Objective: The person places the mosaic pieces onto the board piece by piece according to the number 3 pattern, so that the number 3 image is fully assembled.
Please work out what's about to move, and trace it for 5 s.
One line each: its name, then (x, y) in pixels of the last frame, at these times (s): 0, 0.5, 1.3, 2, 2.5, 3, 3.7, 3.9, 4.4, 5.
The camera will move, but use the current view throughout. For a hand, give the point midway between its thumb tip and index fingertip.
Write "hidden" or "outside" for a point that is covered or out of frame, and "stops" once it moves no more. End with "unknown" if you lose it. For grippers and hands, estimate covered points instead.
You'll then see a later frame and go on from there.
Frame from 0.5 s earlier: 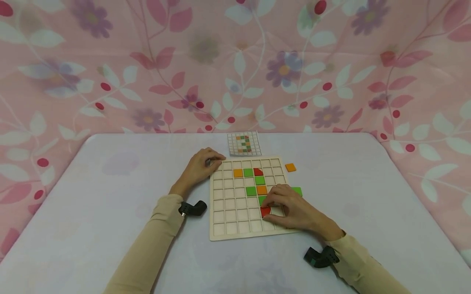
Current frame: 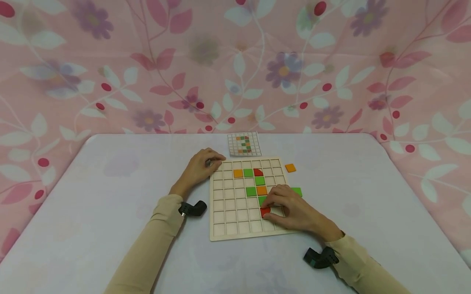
green square mosaic tile: (297, 192) (297, 192) (297, 192) (297, 192) (297, 192) (296, 192) (298, 191) (298, 189) (289, 189) (274, 197)
right hand: (262, 215) (262, 215) (264, 212) (283, 197) (295, 192) (296, 195) (297, 195) (298, 193) (289, 193) (274, 202)

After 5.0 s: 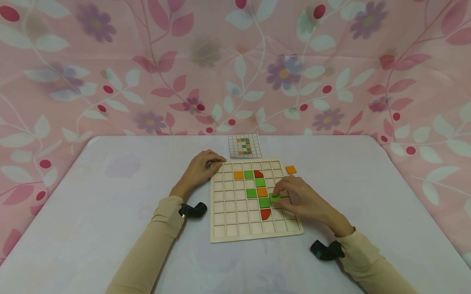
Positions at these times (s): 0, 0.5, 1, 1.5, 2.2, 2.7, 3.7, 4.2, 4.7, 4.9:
green square mosaic tile: (274, 198) (264, 206) (257, 214) stops
right hand: (274, 204) (263, 211) (255, 219) (254, 221) (253, 222) (254, 221) (282, 183) (292, 173) stops

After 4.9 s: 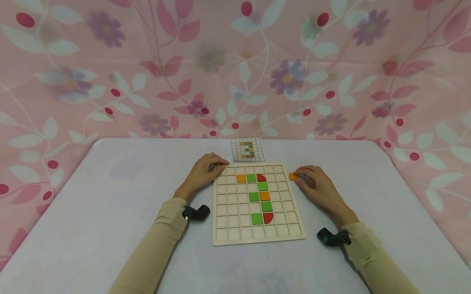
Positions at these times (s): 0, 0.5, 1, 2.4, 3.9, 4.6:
orange square mosaic tile: (294, 176) (293, 177) (291, 176) (270, 190) (246, 218) hidden
right hand: (295, 179) (295, 180) (293, 179) (270, 195) (247, 223) unknown

